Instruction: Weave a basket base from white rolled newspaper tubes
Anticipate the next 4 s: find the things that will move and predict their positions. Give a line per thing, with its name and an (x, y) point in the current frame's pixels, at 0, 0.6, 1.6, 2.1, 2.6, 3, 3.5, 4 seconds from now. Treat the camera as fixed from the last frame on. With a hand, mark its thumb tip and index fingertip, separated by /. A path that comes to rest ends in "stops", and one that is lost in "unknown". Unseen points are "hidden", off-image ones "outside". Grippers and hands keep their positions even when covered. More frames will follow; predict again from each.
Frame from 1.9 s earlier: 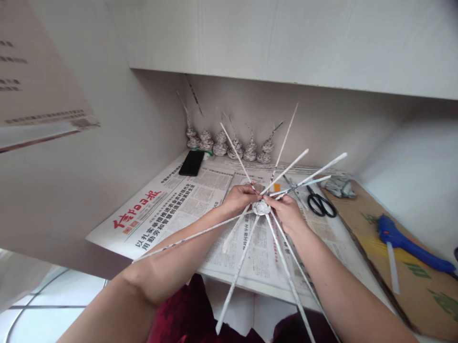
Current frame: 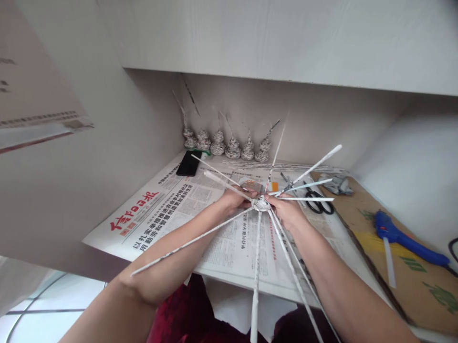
woven newspaper-tube basket base with spokes: (261, 203) (261, 208) (259, 208) (259, 204) (256, 201) (244, 183) (258, 194) (261, 199)
left hand: (261, 194)/(258, 193) (265, 200)/(260, 195) (263, 200)/(258, 199) (262, 195)/(255, 196) (260, 194)/(251, 194) (249, 177)/(242, 182) (259, 187)/(251, 191) (261, 191)/(256, 189)
right hand: (262, 195)/(264, 195) (261, 197)/(262, 192) (261, 198)/(262, 197) (266, 188)/(266, 193) (268, 188)/(268, 177) (259, 198)/(258, 203) (262, 189)/(262, 192) (262, 190)/(263, 193)

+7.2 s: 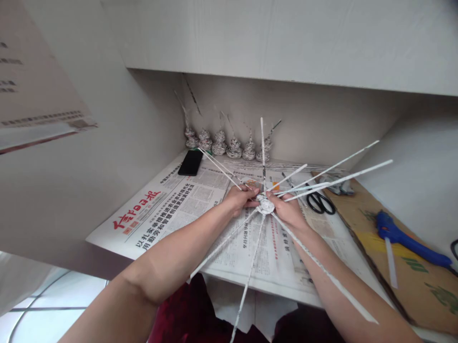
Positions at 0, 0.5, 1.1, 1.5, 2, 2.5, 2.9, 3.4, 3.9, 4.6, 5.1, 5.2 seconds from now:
left hand: (262, 191)/(258, 192) (266, 194)/(259, 192) (266, 195)/(261, 194) (269, 204)/(261, 199) (265, 197)/(258, 200) (267, 197)/(259, 201) (266, 197)/(259, 199) (267, 200)/(261, 199) (265, 196)/(260, 198) stops
right hand: (264, 190)/(268, 194) (266, 192)/(269, 195) (264, 196)/(265, 198) (262, 198)/(264, 200) (263, 200)/(268, 202) (263, 195)/(268, 196) (262, 195)/(264, 192) (261, 195)/(263, 193) (263, 193)/(266, 194) stops

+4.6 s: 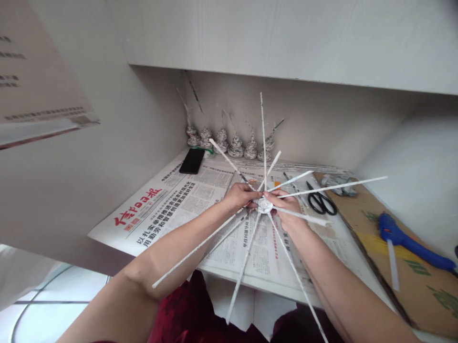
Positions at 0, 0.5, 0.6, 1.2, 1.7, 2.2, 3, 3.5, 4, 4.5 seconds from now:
woven newspaper-tube basket base with spokes: (265, 204) (265, 207) (265, 207) (266, 205) (265, 206) (264, 204) (264, 205) (265, 209) (272, 198) (267, 212)
left hand: (265, 195)/(261, 196) (266, 195)/(262, 194) (266, 194)/(262, 194) (264, 195)/(264, 196) (259, 197)/(265, 197) (266, 195)/(260, 196) (267, 194)/(262, 195) (264, 186)/(260, 181) (258, 178)/(257, 185) (268, 193)/(261, 196)
right hand: (263, 193)/(268, 195) (264, 191)/(269, 198) (265, 190)/(270, 199) (263, 192)/(271, 199) (262, 196)/(268, 199) (265, 195)/(268, 197) (263, 195)/(269, 196) (264, 198)/(268, 199) (273, 187)/(278, 192) (263, 202)/(267, 201)

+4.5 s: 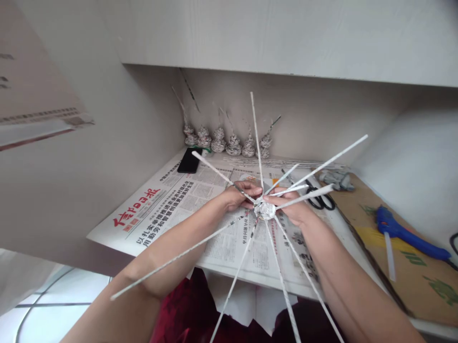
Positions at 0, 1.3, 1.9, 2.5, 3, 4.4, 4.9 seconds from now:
woven newspaper-tube basket base with spokes: (266, 209) (263, 200) stops
right hand: (261, 198)/(265, 198) (262, 189)/(265, 189) (262, 188)/(265, 188) (264, 186)/(269, 191) (263, 186)/(260, 186) (260, 190)/(263, 191) (263, 187)/(265, 191)

